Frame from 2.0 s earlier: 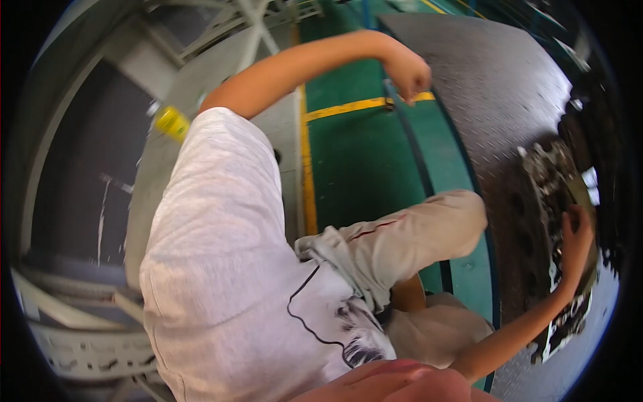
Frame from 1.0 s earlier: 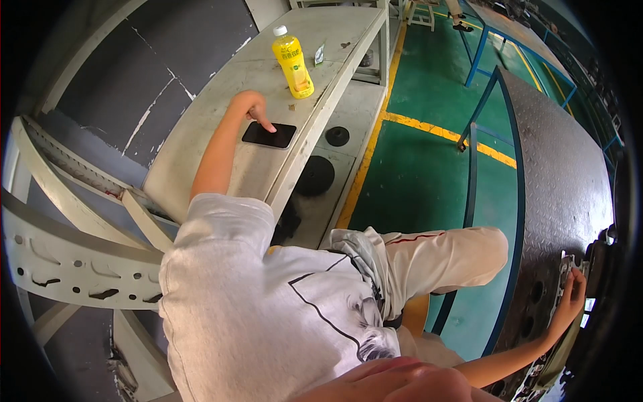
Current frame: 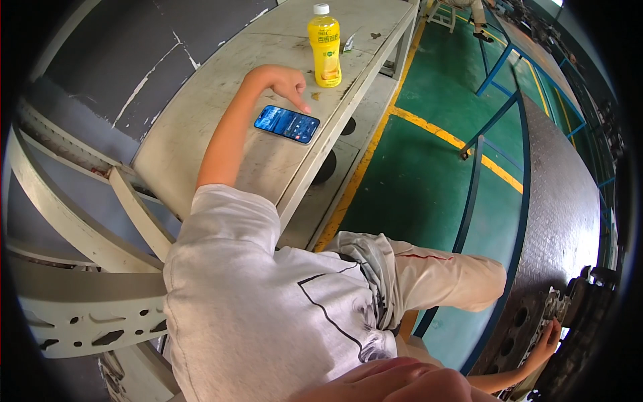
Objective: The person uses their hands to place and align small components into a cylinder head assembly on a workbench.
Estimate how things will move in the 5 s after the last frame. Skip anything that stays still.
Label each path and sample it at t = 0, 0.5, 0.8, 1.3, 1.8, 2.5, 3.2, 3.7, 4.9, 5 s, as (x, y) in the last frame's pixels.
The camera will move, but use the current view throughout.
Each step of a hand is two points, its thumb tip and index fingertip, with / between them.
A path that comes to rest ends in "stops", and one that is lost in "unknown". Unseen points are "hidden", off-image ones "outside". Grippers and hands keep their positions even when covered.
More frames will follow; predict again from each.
left hand: (303, 115)/(282, 97) (515, 173)/(515, 156) (537, 343)/(542, 340) (522, 361)/(524, 365) (519, 356)/(528, 356) (523, 356)/(528, 353) (517, 353)/(522, 355) (520, 353)/(524, 355) (520, 352)/(527, 353) (522, 352)/(528, 351)
right hand: (552, 326)/(554, 320) (551, 336)/(554, 332) (521, 376)/(521, 376) (512, 376)/(519, 373) (511, 368)/(515, 368) (512, 368)/(512, 369) (507, 360)/(511, 361) (509, 359)/(513, 361) (513, 362)/(511, 364) (514, 360)/(514, 360)

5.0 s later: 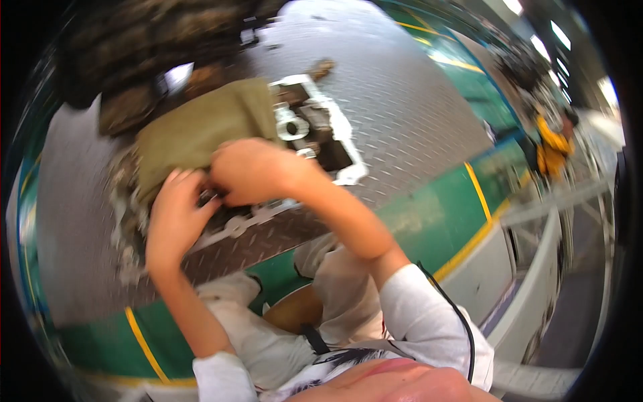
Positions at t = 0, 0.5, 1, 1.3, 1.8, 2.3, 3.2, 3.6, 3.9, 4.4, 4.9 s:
left hand: (213, 203)/(205, 191) (229, 183)/(224, 179) (236, 175)/(226, 171) (232, 177)/(231, 171) (228, 173)/(228, 166) (232, 166)/(229, 161) (194, 214)/(178, 201) (179, 400)/(167, 391) outside outside outside
right hand: (231, 200)/(232, 192) (260, 187)/(253, 176) (254, 180)/(243, 166) (258, 178)/(247, 165) (245, 171)/(241, 161) (243, 165)/(240, 158) (237, 149)/(236, 142) (231, 129)/(230, 123) (229, 119)/(226, 114) (216, 125)/(213, 121) (221, 127)/(219, 122)

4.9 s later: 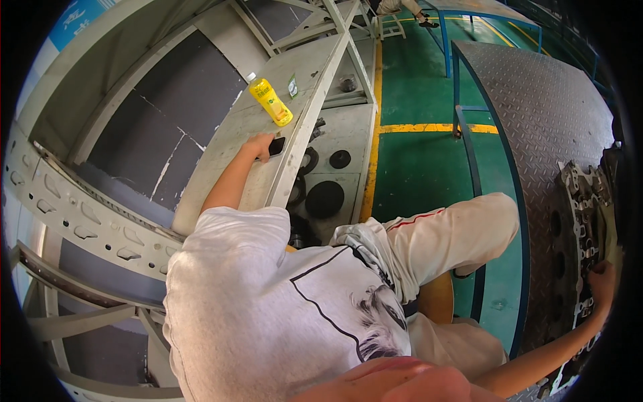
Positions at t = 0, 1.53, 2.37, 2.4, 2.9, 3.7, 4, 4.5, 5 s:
left hand: (262, 162)/(272, 140) (420, 122)/(426, 108) (591, 247)/(594, 245) (590, 249)/(594, 247) (580, 267)/(586, 269) (583, 274)/(590, 269) (585, 273)/(594, 268) (585, 276)/(592, 275) (585, 278)/(594, 274)
right hand: (596, 276)/(599, 274) (587, 281)/(590, 279) (575, 295)/(586, 283) (575, 295)/(586, 283) (582, 292)/(590, 284) (583, 294)/(592, 287) (582, 294)/(592, 288) (582, 294)/(591, 290) (582, 296)/(588, 293)

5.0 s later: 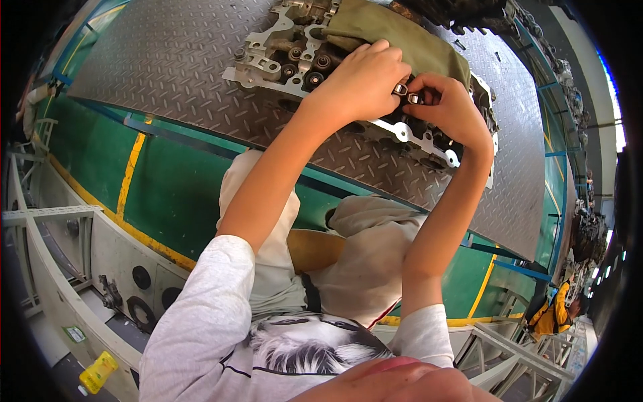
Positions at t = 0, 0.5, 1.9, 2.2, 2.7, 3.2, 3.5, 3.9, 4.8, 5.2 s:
right hand: (408, 110)/(412, 97) (407, 108)/(412, 95) (413, 107)/(408, 84) (412, 107)/(407, 81) (410, 109)/(410, 89) (410, 108)/(408, 88) (411, 107)/(410, 89) (411, 105)/(407, 83) (410, 107)/(406, 87) (409, 103)/(412, 91)

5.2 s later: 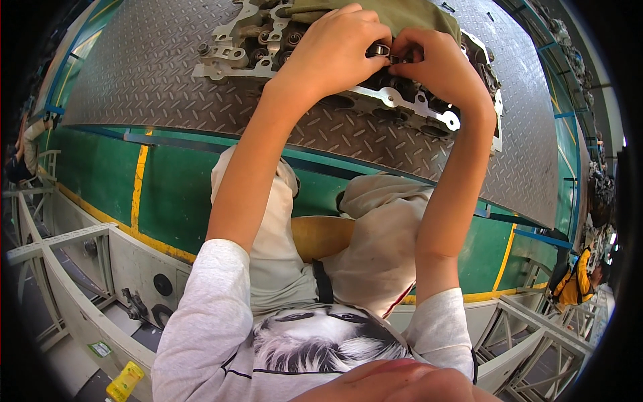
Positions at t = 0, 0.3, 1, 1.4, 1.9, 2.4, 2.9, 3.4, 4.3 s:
small metal rocker arm: (381, 50) (382, 52) (375, 41) (358, 28) (360, 35) (362, 42) (365, 49) (367, 43) (368, 49)
small metal rocker arm: (397, 59) (396, 63) (397, 65) (397, 66) (401, 63) hidden hidden hidden (413, 57)
left hand: (383, 61)/(383, 44) (380, 61)/(380, 44) (386, 49)/(381, 35) (370, 23)/(357, 26) (372, 28)/(348, 29) (371, 29)/(346, 29) (369, 25)/(348, 28) (369, 22)/(348, 25) (373, 26)/(353, 27)
right hand: (396, 68)/(397, 55) (397, 69)/(402, 57) (390, 75)/(390, 58) (388, 78)/(390, 63) (393, 77)/(394, 63) (399, 47)/(406, 45) (398, 43)/(412, 43) (412, 41)/(418, 40) (477, 393)/(524, 333)

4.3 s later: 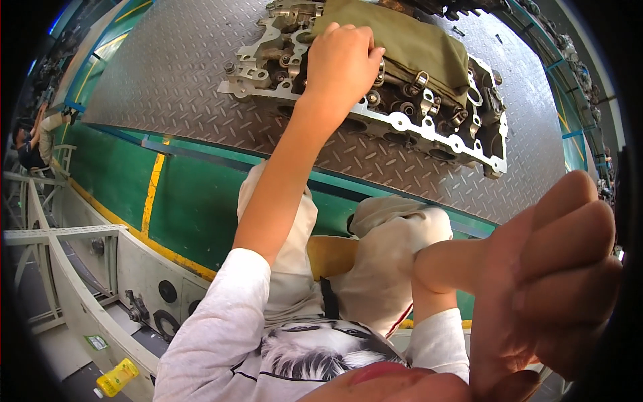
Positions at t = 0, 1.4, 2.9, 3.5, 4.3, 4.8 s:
small metal rocker arm: (379, 72) (361, 57) (385, 76) stops
small metal rocker arm: (421, 80) (402, 69) (407, 83) stops
left hand: (383, 51)/(365, 51) (373, 57)/(350, 55) (386, 84)/(387, 69) (393, 92)/(392, 72) (393, 89)/(393, 73) (378, 78)/(378, 62)
right hand: (473, 393)/(519, 332) (404, 75)/(414, 72) (411, 97)/(408, 78) (408, 97)/(408, 78) (402, 94)/(409, 80) (402, 93)/(405, 77)

